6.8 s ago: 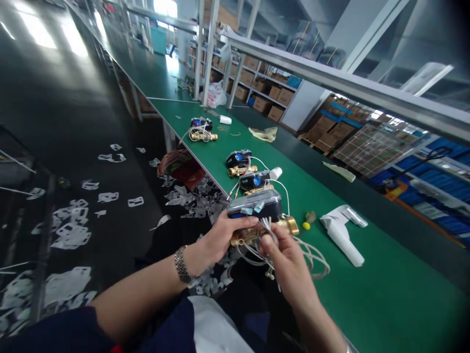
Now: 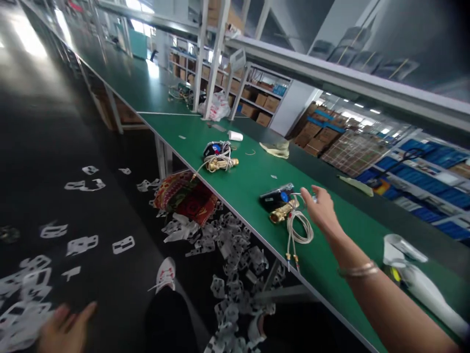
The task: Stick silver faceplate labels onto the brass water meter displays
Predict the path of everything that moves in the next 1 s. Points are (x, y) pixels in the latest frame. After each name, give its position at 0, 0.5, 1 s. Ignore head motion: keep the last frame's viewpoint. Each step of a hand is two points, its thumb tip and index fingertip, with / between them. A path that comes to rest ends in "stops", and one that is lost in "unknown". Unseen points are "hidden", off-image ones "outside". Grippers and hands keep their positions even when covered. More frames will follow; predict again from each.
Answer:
brass water meter with display and cables: (278, 201) (301, 216) (273, 283)
right hand: (300, 194)/(307, 193) (324, 225)/(318, 234) (361, 329)/(322, 340)

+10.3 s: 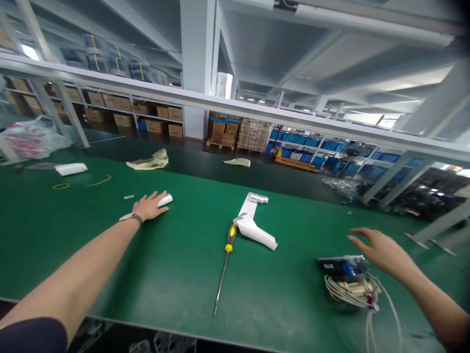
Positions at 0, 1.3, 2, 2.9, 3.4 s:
long strip of silver labels: (251, 221) (238, 220) (216, 281) (219, 293) (216, 320)
small white label roll: (164, 201) (152, 263) stops
left hand: (170, 207)/(167, 195) (201, 267)/(203, 256) (217, 291)/(217, 294) (221, 312)/(216, 287) (226, 343)/(220, 298)
right hand: (346, 237)/(348, 235) (245, 222)/(249, 208) (225, 292)/(221, 287) (220, 303)/(228, 281) unknown

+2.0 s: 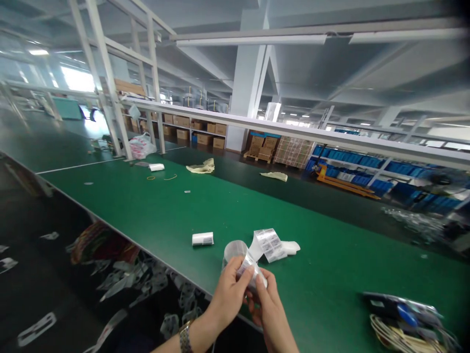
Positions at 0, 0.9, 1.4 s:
long strip of silver labels: (255, 260) (257, 268) (259, 274)
left hand: (255, 268)/(253, 273) (257, 284)/(252, 269) (264, 295)/(257, 273)

